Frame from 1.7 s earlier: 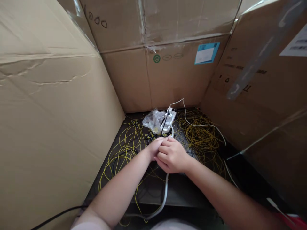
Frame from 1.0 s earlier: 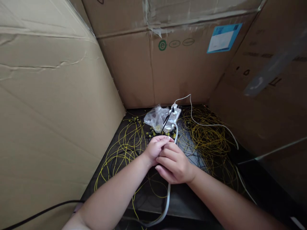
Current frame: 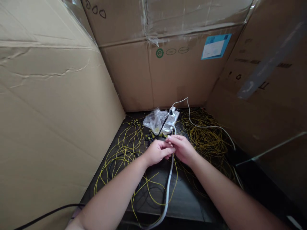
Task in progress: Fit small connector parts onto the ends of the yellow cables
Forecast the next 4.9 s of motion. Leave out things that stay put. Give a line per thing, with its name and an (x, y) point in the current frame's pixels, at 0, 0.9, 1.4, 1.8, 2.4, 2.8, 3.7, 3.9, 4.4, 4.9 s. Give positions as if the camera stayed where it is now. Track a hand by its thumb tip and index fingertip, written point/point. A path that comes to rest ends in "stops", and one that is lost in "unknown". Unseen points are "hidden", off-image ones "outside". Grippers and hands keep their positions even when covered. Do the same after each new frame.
thin yellow cable: (177, 176) (177, 171) (175, 174) (177, 174) (178, 175) (179, 175) (180, 175) (182, 177) (181, 177) (168, 168)
left hand: (177, 149)/(174, 156) (169, 139)/(172, 144) (171, 141)/(173, 147) (172, 144)/(175, 148) (172, 146)/(174, 151) (172, 146)/(174, 151) (173, 145)/(176, 144) (172, 142)/(175, 143) (169, 139)/(172, 142) (155, 132)/(156, 133)
right hand: (169, 137)/(168, 142) (169, 136)/(168, 139) (169, 137)/(168, 138) (172, 134)/(173, 139) (173, 134)/(174, 137) (172, 135)/(171, 137) (170, 135)/(169, 137) (170, 136)/(168, 138) (171, 135)/(169, 137) (167, 143)/(165, 144)

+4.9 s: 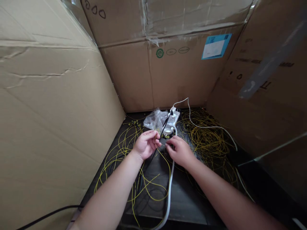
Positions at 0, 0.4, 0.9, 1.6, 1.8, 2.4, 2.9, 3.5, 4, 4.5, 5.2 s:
left hand: (156, 133)/(157, 134) (161, 137)/(162, 137) (164, 139)/(165, 140) (163, 138)/(165, 140) (164, 139)/(165, 141) (164, 139)/(165, 141) (168, 139)/(168, 140) (168, 139)/(169, 140) (168, 139)/(169, 142) (170, 142)/(170, 145) (170, 143)/(170, 147)
right hand: (167, 144)/(166, 145) (168, 150)/(166, 150) (165, 150)/(164, 150) (169, 147)/(169, 146) (171, 145)/(171, 146) (171, 146)/(170, 148) (171, 139)/(169, 138) (169, 140)/(167, 137) (170, 137)/(169, 137) (169, 138)/(166, 142) (169, 139)/(167, 142)

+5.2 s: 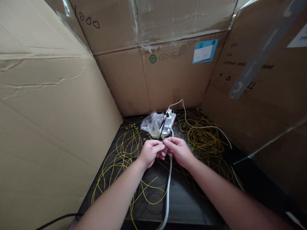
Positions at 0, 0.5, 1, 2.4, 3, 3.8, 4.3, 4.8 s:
right hand: (165, 141)/(163, 145) (166, 141)/(165, 144) (166, 141)/(165, 144) (170, 137)/(168, 135) (170, 137)/(168, 136) (169, 140)/(166, 138) stops

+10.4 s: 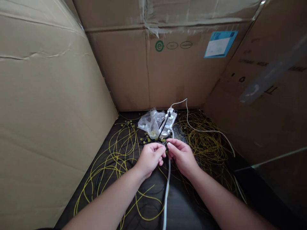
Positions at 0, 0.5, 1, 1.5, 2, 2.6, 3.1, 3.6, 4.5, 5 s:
thin yellow cable: (169, 187) (169, 185) (168, 187) (169, 187) (168, 187) (161, 172) (183, 63) (207, 45) (210, 93) hidden
left hand: (167, 147)/(166, 152) (167, 146)/(166, 151) (167, 148)/(166, 152) (167, 148)/(166, 153) (168, 146)/(168, 148) (166, 140)/(167, 146) (138, 97)/(140, 104) (106, 115)/(114, 119) (115, 182)/(119, 182) (123, 177)/(128, 177)
right hand: (169, 144)/(167, 141) (169, 145)/(167, 143) (169, 146)/(167, 143) (169, 144)/(169, 144) (169, 145)/(168, 146) (185, 125)/(187, 125) outside unknown

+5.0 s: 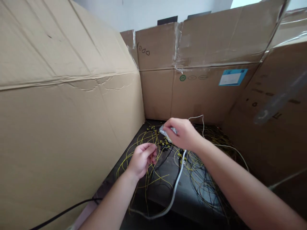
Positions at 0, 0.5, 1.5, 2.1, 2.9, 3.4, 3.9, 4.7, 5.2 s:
thin yellow cable: (147, 179) (146, 169) (149, 167) (150, 171) (149, 169) (149, 172) (150, 174) stops
left hand: (156, 146)/(157, 149) (144, 141)/(145, 144) (151, 143)/(152, 147) (153, 143)/(153, 147) (148, 141)/(150, 144) (149, 143)/(151, 146) (156, 146)/(156, 151) (152, 147)/(153, 151) (152, 148)/(152, 152)
right hand: (167, 128)/(165, 130) (162, 130)/(164, 133) (158, 136)/(161, 140) (160, 134)/(160, 136) (165, 141)/(167, 145) (169, 132)/(175, 136) (160, 143)/(159, 142) (164, 137)/(169, 143) (163, 137)/(168, 142)

